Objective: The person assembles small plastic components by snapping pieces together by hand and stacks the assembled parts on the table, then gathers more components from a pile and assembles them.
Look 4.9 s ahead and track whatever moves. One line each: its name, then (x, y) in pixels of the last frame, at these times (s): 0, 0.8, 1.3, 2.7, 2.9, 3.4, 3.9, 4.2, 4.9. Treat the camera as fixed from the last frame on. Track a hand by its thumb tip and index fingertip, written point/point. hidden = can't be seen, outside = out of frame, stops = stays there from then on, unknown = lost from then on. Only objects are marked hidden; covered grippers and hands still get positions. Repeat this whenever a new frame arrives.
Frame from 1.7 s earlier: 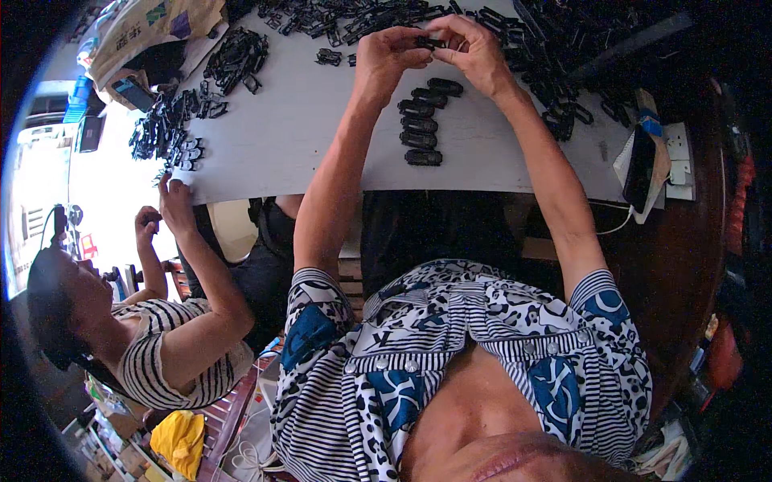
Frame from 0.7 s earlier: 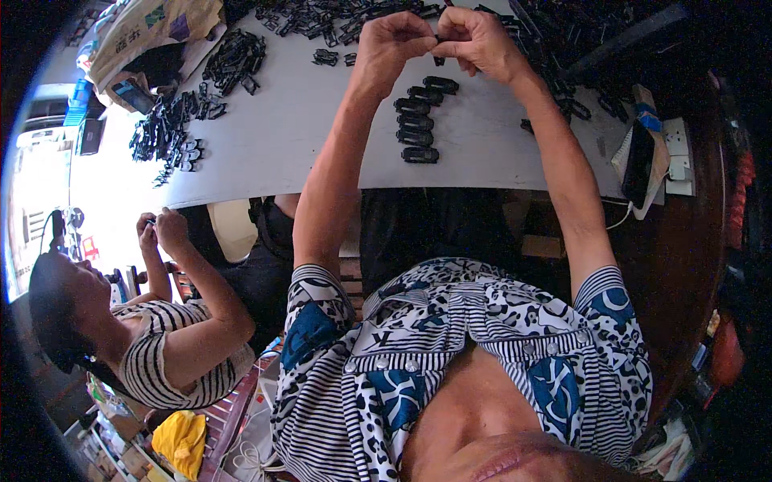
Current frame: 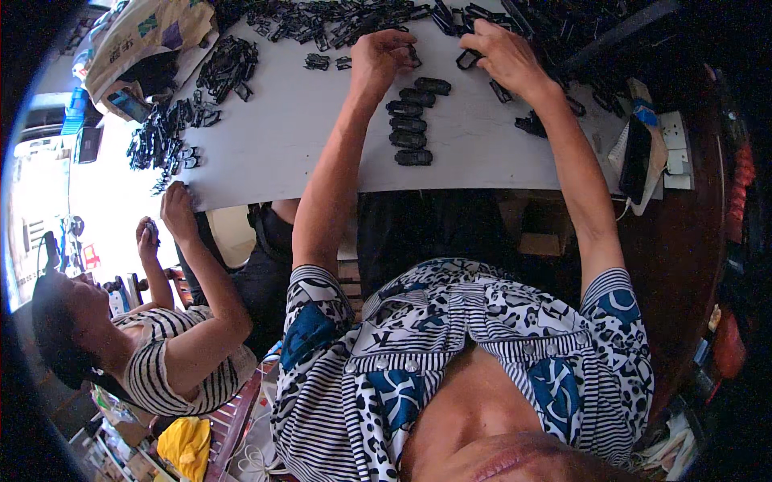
group of assembled black buckles: (409, 122) (409, 122) (409, 122) (323, 120) (295, 122) (255, 120) stops
black oval buckle frame: (467, 58) (440, 51) (431, 58) hidden hidden hidden hidden hidden hidden
black buckle insert: (344, 63) (344, 63) (344, 63) (344, 63) (344, 63) (344, 63) (399, 100) (409, 97) (410, 130)
bunch of black buckle inserts: hidden hidden hidden hidden hidden hidden (388, 30) (412, 42) (403, 63)
left hand: (410, 48)/(415, 38) (414, 71)/(411, 52) (414, 69)/(412, 48) (320, 150)/(329, 123) (290, 151)/(299, 124) (225, 160)/(225, 130) (351, 52)/(355, 28) (407, 59)/(406, 27) (401, 123)/(396, 105)
right hand: (476, 54)/(471, 42) (444, 58)/(439, 41) (435, 62)/(429, 47) (363, 97)/(335, 83) (333, 96)/(303, 86) (299, 82)/(296, 71) (407, 106)/(404, 93) (473, 114)/(476, 96) (486, 101)/(493, 86)

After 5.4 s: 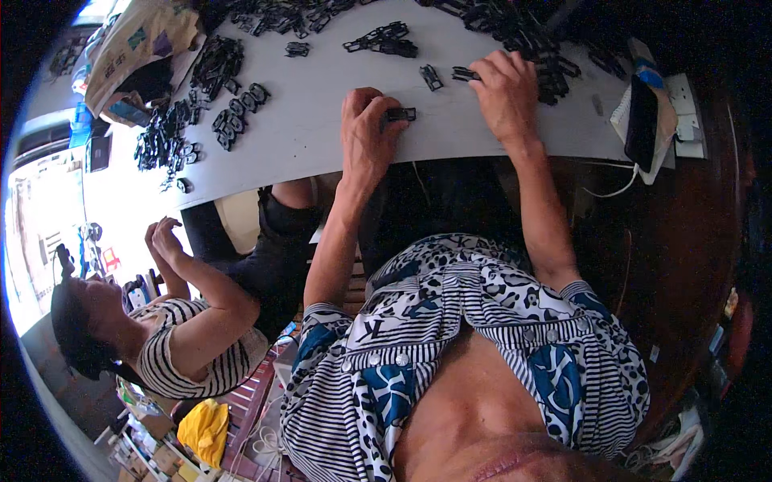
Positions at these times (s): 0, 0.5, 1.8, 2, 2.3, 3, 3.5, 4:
black buckle insert: (401, 114) (414, 117) (416, 109) (418, 110) (418, 112) (429, 116) (438, 122) (433, 122)
black oval buckle frame: hidden (534, 93) (470, 114) (472, 110) (475, 114) (467, 106) (460, 107) (438, 122)
black buckle insert: (464, 75) (444, 66) stops
left hand: (399, 125)/(394, 104) (411, 131)/(405, 105) (414, 122)/(407, 99) (416, 122)/(408, 99) (409, 123)/(402, 100) (418, 126)/(413, 104) (425, 132)/(422, 109) (427, 133)/(424, 110)
right hand: (473, 81)/(475, 66) (537, 102)/(541, 83) (472, 114)/(465, 101) (470, 111)/(469, 91) (481, 125)/(474, 99) (462, 106)/(488, 94) (465, 119)/(469, 98) (452, 131)/(444, 109)

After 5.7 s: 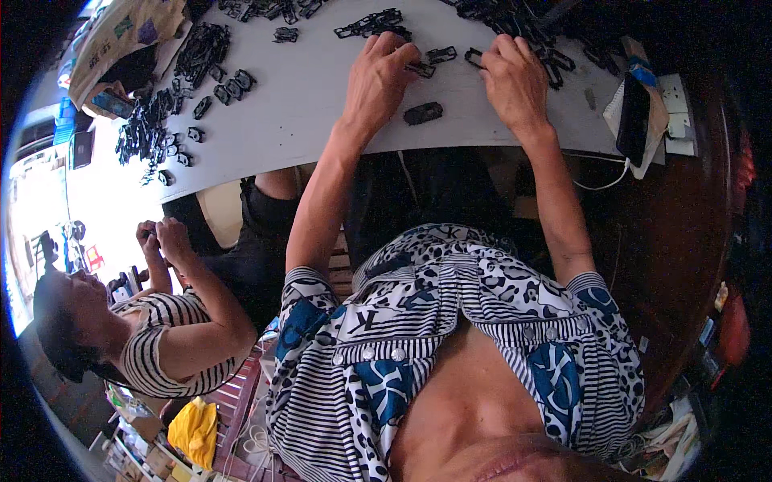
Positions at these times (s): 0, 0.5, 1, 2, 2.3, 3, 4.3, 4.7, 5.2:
black oval buckle frame: (476, 58) (457, 77) (428, 75) (418, 82) (420, 89) stops
black buckle insert: (442, 54) (442, 54) (442, 54) (442, 54) (442, 54) (402, 49) (404, 59) hidden hidden
black oval buckle frame: hidden hidden hidden hidden (527, 86) (479, 66) (418, 58) (416, 70) (416, 70)
black buckle insert: hidden hidden hidden hidden hidden hidden hidden (405, 25) (422, 32)
black oval buckle frame: hidden hidden hidden hidden hidden hidden hidden (480, 11) (504, 57)
left hand: (411, 74)/(416, 56) (409, 82)/(404, 60) (412, 86)/(405, 64) (406, 96)/(402, 70) (420, 66)/(415, 49) (398, 56)/(400, 40) (410, 68)/(403, 47) (391, 31)/(394, 15) (410, 28)/(417, 18)
right hand: (482, 66)/(484, 55) (456, 89)/(454, 61) (435, 86)/(433, 62) (459, 90)/(455, 72) (531, 91)/(528, 75) (477, 80)/(481, 66) (429, 65)/(427, 50) (483, 26)/(489, 18) (507, 65)/(514, 51)

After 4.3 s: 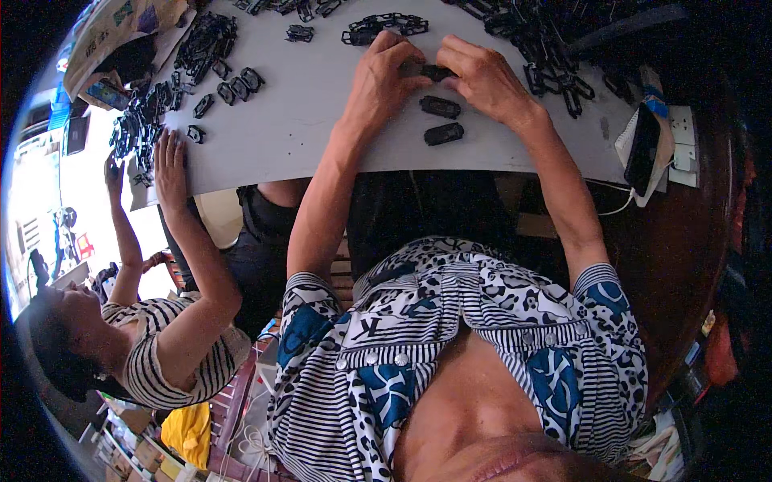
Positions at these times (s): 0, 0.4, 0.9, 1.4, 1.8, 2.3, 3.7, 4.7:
black buckle insert: hidden (421, 33) (439, 41) (436, 46) (438, 50) (441, 52) hidden hidden
black oval buckle frame: hidden (502, 27) (519, 74) (500, 87) (502, 71) (498, 67) (451, 74) (451, 74)
black buckle insert: hidden hidden hidden hidden hidden hidden (425, 9) (444, 27)
black oval buckle frame: hidden hidden hidden hidden hidden hidden (470, 5) (463, 26)
left hand: (424, 77)/(418, 56) (407, 37)/(412, 21) (427, 37)/(435, 27) (431, 52)/(434, 35) (427, 56)/(428, 37) (432, 61)/(431, 39) (427, 24)/(429, 3) (441, 32)/(434, 18)
right hand: (444, 77)/(443, 61) (503, 43)/(509, 36) (520, 81)/(528, 68) (501, 86)/(491, 64) (496, 78)/(499, 55) (497, 77)/(496, 53) (468, 8)/(469, 1) (455, 24)/(448, 10)

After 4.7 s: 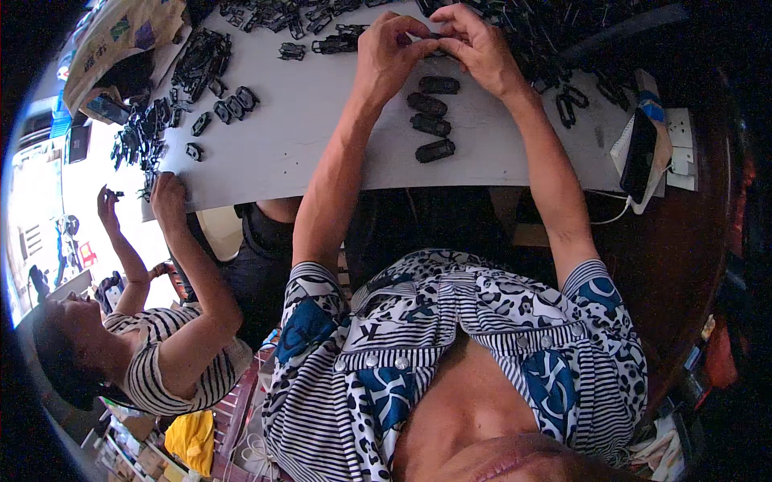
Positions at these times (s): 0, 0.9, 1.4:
left hand: (429, 44)/(423, 30) (426, 60)/(424, 42) (426, 59)/(425, 43)
right hand: (443, 35)/(436, 21) (446, 54)/(442, 35) (450, 48)/(448, 28)

